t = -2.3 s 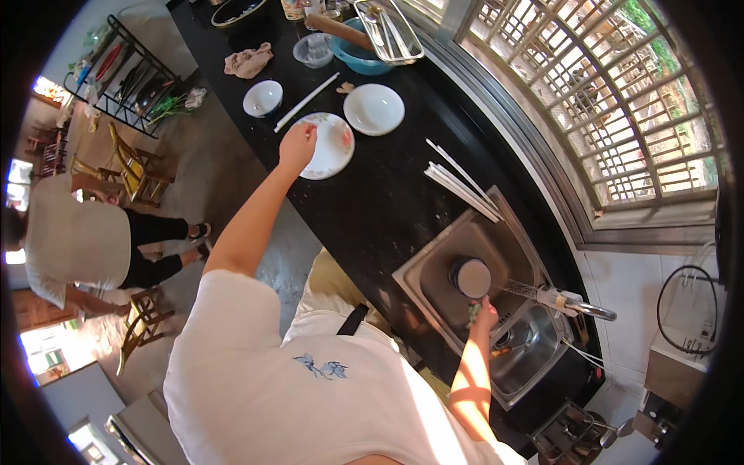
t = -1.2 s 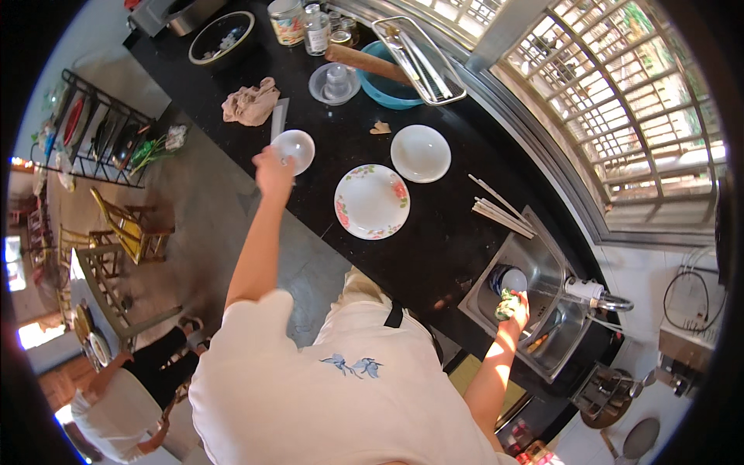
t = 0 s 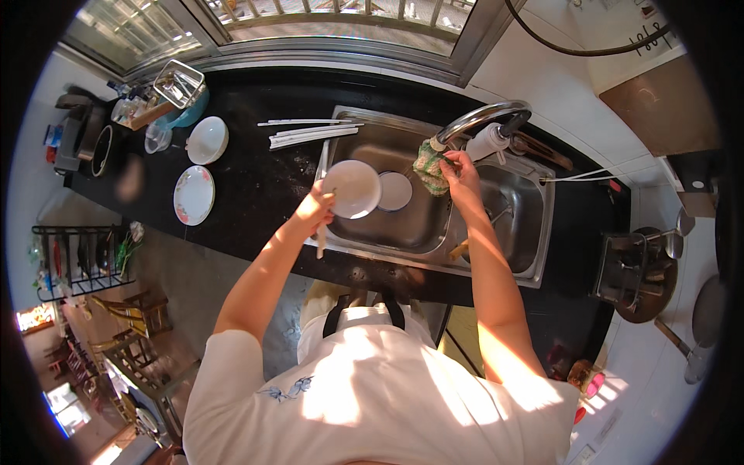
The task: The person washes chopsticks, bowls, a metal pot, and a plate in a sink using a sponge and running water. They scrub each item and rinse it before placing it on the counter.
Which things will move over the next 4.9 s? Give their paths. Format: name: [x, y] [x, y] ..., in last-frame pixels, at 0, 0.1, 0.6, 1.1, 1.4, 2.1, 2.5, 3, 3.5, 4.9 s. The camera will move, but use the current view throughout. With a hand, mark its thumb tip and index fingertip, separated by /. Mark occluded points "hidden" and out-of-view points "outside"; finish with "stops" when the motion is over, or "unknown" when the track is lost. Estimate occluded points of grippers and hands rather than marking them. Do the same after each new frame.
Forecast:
pair of white chopsticks: [322, 221] [344, 190] [394, 182] [379, 184] [377, 185] [389, 180] [390, 182] [390, 185] [389, 185] [380, 186]
white bowl with blue flowers: [351, 189] [373, 183] [421, 179] [404, 189] [400, 188] [413, 183] [412, 185] [411, 187] [413, 186] [406, 180]
green and white dishcloth: [430, 167] [436, 171] [415, 182] [423, 176] [416, 183] [431, 192] [431, 192] [431, 192] [431, 192] [397, 177]
left hand: [335, 199]/[335, 183] [354, 186]/[350, 173] [404, 170]/[402, 172] [389, 177]/[384, 177] [386, 176]/[381, 176] [398, 169]/[394, 172] [400, 171]/[391, 171] [400, 172]/[395, 171] [399, 174]/[395, 173] [388, 175]/[390, 179]
right hand: [441, 163]/[445, 159] [446, 159]/[451, 157] [409, 176]/[412, 173] [419, 179]/[426, 172] [426, 181]/[421, 176] [507, 156]/[501, 158] [503, 156]/[498, 157] [503, 156]/[498, 156] [503, 156]/[499, 156] [394, 181]/[396, 169]

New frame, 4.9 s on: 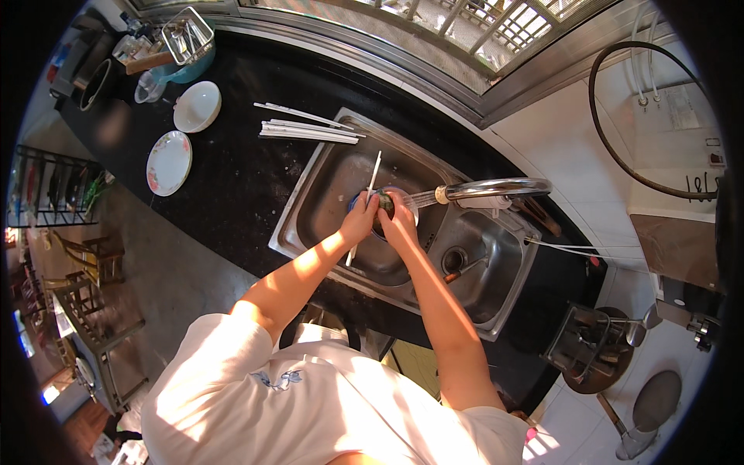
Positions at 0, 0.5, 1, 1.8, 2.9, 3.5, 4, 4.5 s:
pair of white chopsticks: [365, 207] [369, 202] [365, 212] [362, 209] [402, 211] [394, 225] [381, 207] [399, 218]
white bowl with blue flowers: [394, 209] [385, 223] [383, 231] [378, 228] [372, 209] stops
green and white dishcloth: [386, 205] [385, 205] [397, 219] [393, 229] [401, 223] [418, 210] [412, 215] [398, 227]
left hand: [377, 197]/[376, 200] [367, 215]/[371, 197] [367, 221]/[367, 207] [363, 219]/[360, 210] [388, 225]/[390, 217] [376, 241]/[374, 251] [373, 219]/[376, 211] [380, 235]/[376, 247]
right hand: [381, 206]/[387, 194] [389, 221]/[388, 201] [400, 215]/[403, 203] [392, 235]/[401, 226] [398, 209]/[393, 207] [432, 191]/[425, 193] [423, 203]/[414, 193] [397, 212]/[396, 212]

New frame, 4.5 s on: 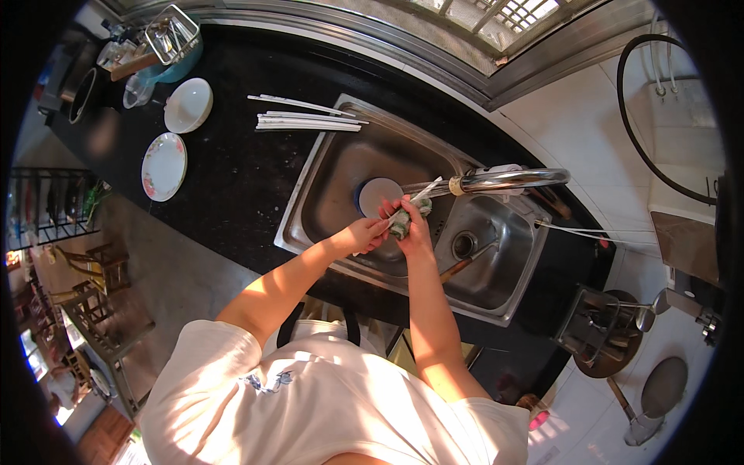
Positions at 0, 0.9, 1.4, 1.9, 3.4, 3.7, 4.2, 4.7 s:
pair of white chopsticks: [407, 207] [405, 200] [407, 224] [386, 165] [292, 139] stops
white bowl with blue flowers: [380, 199] [380, 199] [380, 199] hidden [387, 198] [397, 206] [407, 221] [401, 215]
green and white dishcloth: [407, 216] [397, 214] [415, 230] [392, 233] [395, 233] [416, 232] [410, 208] [409, 197]
left hand: [388, 225]/[385, 237] [379, 230]/[376, 228] [429, 200]/[434, 206] [389, 172]/[396, 180] [383, 207]/[370, 186] [384, 207]/[390, 183] [397, 205]/[392, 192] [391, 202]/[392, 185]
right hand: [405, 200]/[403, 200] [399, 197]/[394, 201] [400, 222]/[400, 221] [378, 230]/[381, 227] [384, 221]/[386, 217] [411, 222]/[418, 218] [403, 209]/[412, 205] [402, 206]/[408, 197]

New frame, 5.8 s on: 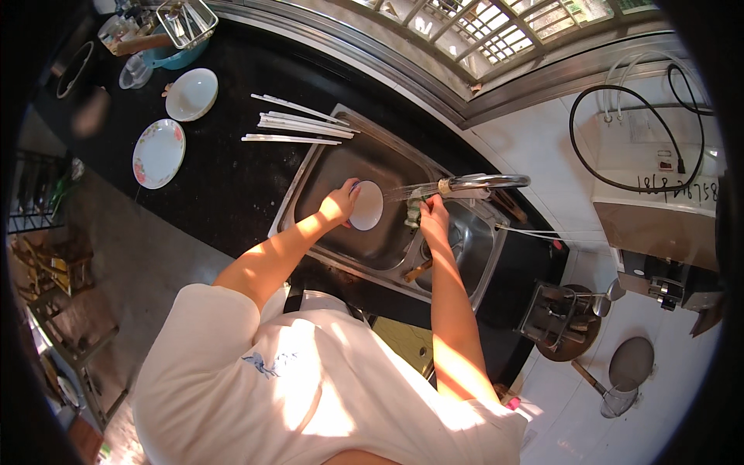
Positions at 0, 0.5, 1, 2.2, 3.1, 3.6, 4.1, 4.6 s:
white bowl with blue flowers: [365, 205] [378, 226] [388, 191] [397, 187] [407, 193] [405, 196] [390, 192] [392, 194]
green and white dishcloth: [415, 212] [378, 207] [397, 207] [399, 201] [375, 233] [421, 206] [410, 203] [419, 198]
left hand: [359, 189]/[359, 181] [370, 219]/[383, 197] [373, 198]/[378, 177] [381, 193]/[385, 174] [388, 195]/[398, 177] [411, 205]/[410, 194] [392, 204]/[394, 206] [388, 198]/[384, 197]
right hand: [422, 201]/[427, 204] [375, 214]/[378, 187] [387, 195]/[400, 194] [395, 191]/[393, 190] [378, 204]/[373, 202] [415, 203]/[434, 192] [411, 203]/[397, 201] [418, 203]/[409, 195]

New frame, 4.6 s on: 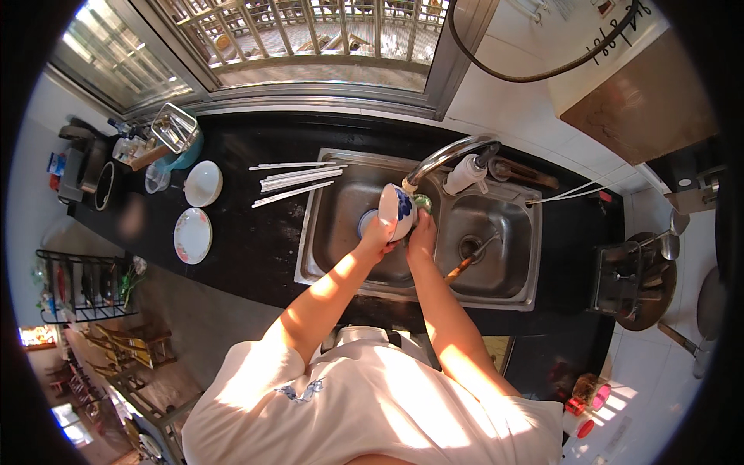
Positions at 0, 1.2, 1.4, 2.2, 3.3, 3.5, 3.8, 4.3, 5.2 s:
white bowl with blue flowers: [398, 212] [403, 207] [404, 210] [402, 212] [280, 215] [260, 222] stops
white bowl with blue flowers: [370, 224] [370, 224] [370, 224] [370, 224] [370, 224] [370, 224] [370, 226] [371, 217] [388, 221]
green and white dishcloth: [422, 206] [424, 227] [428, 228] [432, 228] [415, 233] [420, 235] [413, 233] [412, 232] [420, 244]
left hand: [394, 216]/[392, 216] [387, 196]/[382, 189] [396, 213]/[390, 205] [400, 216]/[400, 206] [276, 226]/[279, 228] [268, 236]/[274, 239] [270, 243]/[274, 245] [351, 249]/[357, 239] [386, 238]/[377, 212]
right hand: [421, 211]/[412, 206] [408, 224]/[418, 213] [409, 227]/[426, 216] [414, 229]/[430, 217] [397, 233]/[416, 231] [397, 240]/[413, 236] [398, 238]/[412, 235] [397, 234]/[409, 223] [408, 238]/[413, 232]

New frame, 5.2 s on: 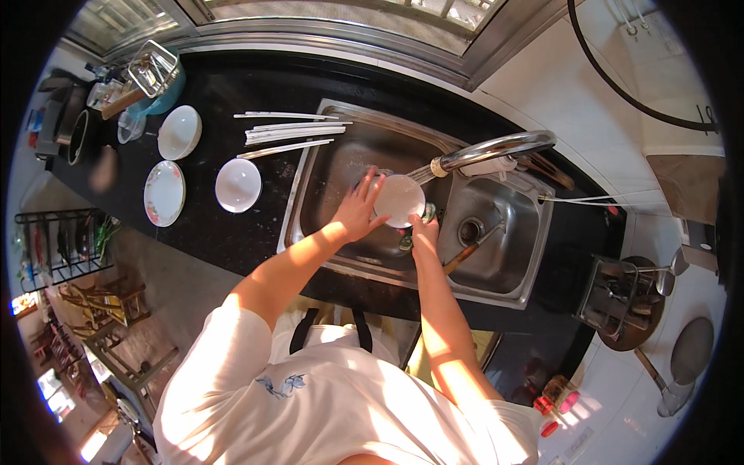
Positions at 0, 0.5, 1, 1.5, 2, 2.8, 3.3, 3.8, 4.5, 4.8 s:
white bowl with blue flowers: [399, 201] [381, 203] [383, 193] [387, 199] [377, 193] [384, 197] [403, 189] [393, 198] [232, 179] [228, 188]
green and white dishcloth: [421, 221] [387, 193] [380, 206] [382, 202] [413, 209] [420, 196] [431, 206] [404, 224] [419, 206] [410, 211]
left hand: [386, 212]/[379, 181] [374, 193]/[370, 184] [373, 189]/[368, 178] [377, 191]/[376, 182] [376, 198]/[376, 186] [392, 212]/[397, 216] [386, 182]/[384, 173] [381, 202]/[387, 184] [237, 198]/[227, 163] [227, 208]/[221, 185]
right hand: [409, 213]/[414, 206] [391, 203]/[400, 184] [377, 207]/[382, 197] [377, 203]/[378, 193] [407, 212]/[422, 202] [415, 197]/[407, 191] [410, 189]/[416, 186] [404, 201]/[408, 191] [392, 203]/[424, 205] [386, 209]/[409, 204]

